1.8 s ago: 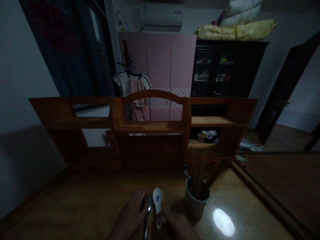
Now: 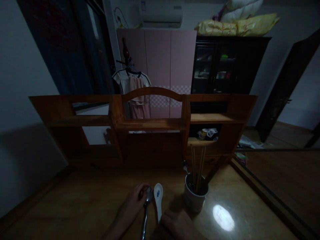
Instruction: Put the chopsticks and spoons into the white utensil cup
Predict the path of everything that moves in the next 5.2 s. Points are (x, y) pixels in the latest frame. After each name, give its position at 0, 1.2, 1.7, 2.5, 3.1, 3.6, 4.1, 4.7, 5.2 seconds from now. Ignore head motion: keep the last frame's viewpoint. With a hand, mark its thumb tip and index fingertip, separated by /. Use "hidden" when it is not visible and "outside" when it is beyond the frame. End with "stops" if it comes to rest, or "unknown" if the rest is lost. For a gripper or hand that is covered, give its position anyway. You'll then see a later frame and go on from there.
metal spoon: (147, 207) (156, 211) outside (221, 185) (195, 187) (190, 183) hidden hidden hidden
white ceramic spoon: (158, 199) (158, 199) (158, 199) (158, 199) (158, 199) (158, 199) (158, 199) (160, 203) (159, 223)
left hand: (147, 191)/(150, 187) (157, 200)/(158, 200) (142, 184)/(148, 190) (144, 187)/(148, 193) (145, 190)/(150, 195) (145, 190)/(150, 196) (150, 193)/(153, 189) (159, 213)/(164, 207) (158, 231)/(157, 220)
right hand: (161, 230)/(163, 226) (163, 213)/(162, 202) (181, 228)/(174, 229) (236, 172)/(232, 160) (198, 181)/(192, 175) (188, 187)/(187, 176) (206, 211)/(199, 200) outside outside/(179, 225)

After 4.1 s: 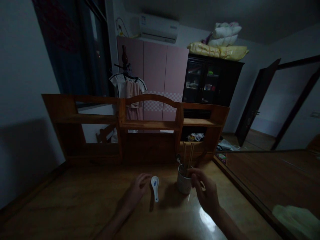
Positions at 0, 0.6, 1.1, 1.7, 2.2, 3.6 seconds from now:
white ceramic spoon: (155, 187) (157, 188) (158, 201) (163, 210) (171, 205) (189, 175)
left hand: (150, 179)/(152, 178) (158, 194)/(162, 190) (159, 202)/(158, 196) (161, 209)/(162, 206) (152, 194)/(157, 192) (144, 186)/(140, 187)
right hand: (193, 179)/(189, 173) (177, 213)/(173, 206) (176, 212)/(175, 195) (170, 218)/(165, 211) (184, 218)/(182, 214) (191, 174)/(192, 176)

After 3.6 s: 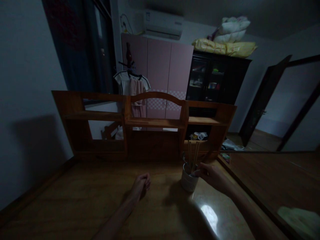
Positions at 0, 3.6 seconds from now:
right hand: (197, 172)/(198, 174) (270, 206)/(255, 186)

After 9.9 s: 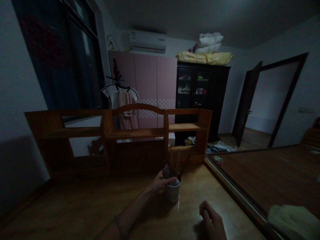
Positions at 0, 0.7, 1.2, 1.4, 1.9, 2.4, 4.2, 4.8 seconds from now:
white ceramic spoon: hidden hidden hidden hidden (176, 183) (173, 181) hidden (61, 206)
white utensil cup: (173, 191) (173, 191) (173, 191) (173, 191) (173, 191) (171, 191) (170, 213) (170, 214)
bunch of wooden chopsticks and utensils: (174, 167) (174, 168) (174, 168) (174, 169) (173, 169) (170, 169) (72, 202) (73, 209)
left hand: (177, 180)/(176, 171) (179, 186)/(181, 176) (177, 188)/(179, 182) (178, 187)/(179, 182) (177, 187)/(179, 176) (177, 184)/(179, 176) (84, 196)/(80, 190) (79, 216)/(84, 204)
right hand: (202, 209)/(200, 216) (175, 174)/(176, 166) (178, 171)/(176, 173) (179, 170)/(176, 174) (178, 191)/(178, 171) (167, 202)/(171, 175) (172, 226)/(175, 200) (170, 226)/(176, 200)

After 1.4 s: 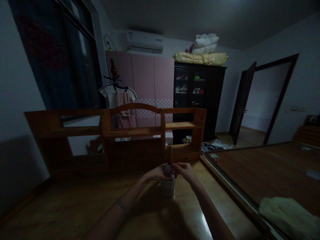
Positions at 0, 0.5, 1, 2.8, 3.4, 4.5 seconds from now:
white ceramic spoon: hidden (171, 176) (169, 175) hidden (62, 201) (62, 200)
white utensil cup: (169, 186) (168, 184) (167, 184) (166, 204) stops
bunch of wooden chopsticks and utensils: (170, 163) (168, 164) (166, 163) (72, 196) (74, 203) (70, 206)
left hand: (173, 180)/(175, 175) (172, 180)/(175, 171) (172, 177)/(174, 170) (84, 190)/(80, 185) (79, 210)/(84, 199) (71, 204)/(66, 201)
right hand: (174, 164)/(172, 168) (173, 183)/(174, 166) (163, 193)/(167, 170) (167, 214)/(170, 192) stops

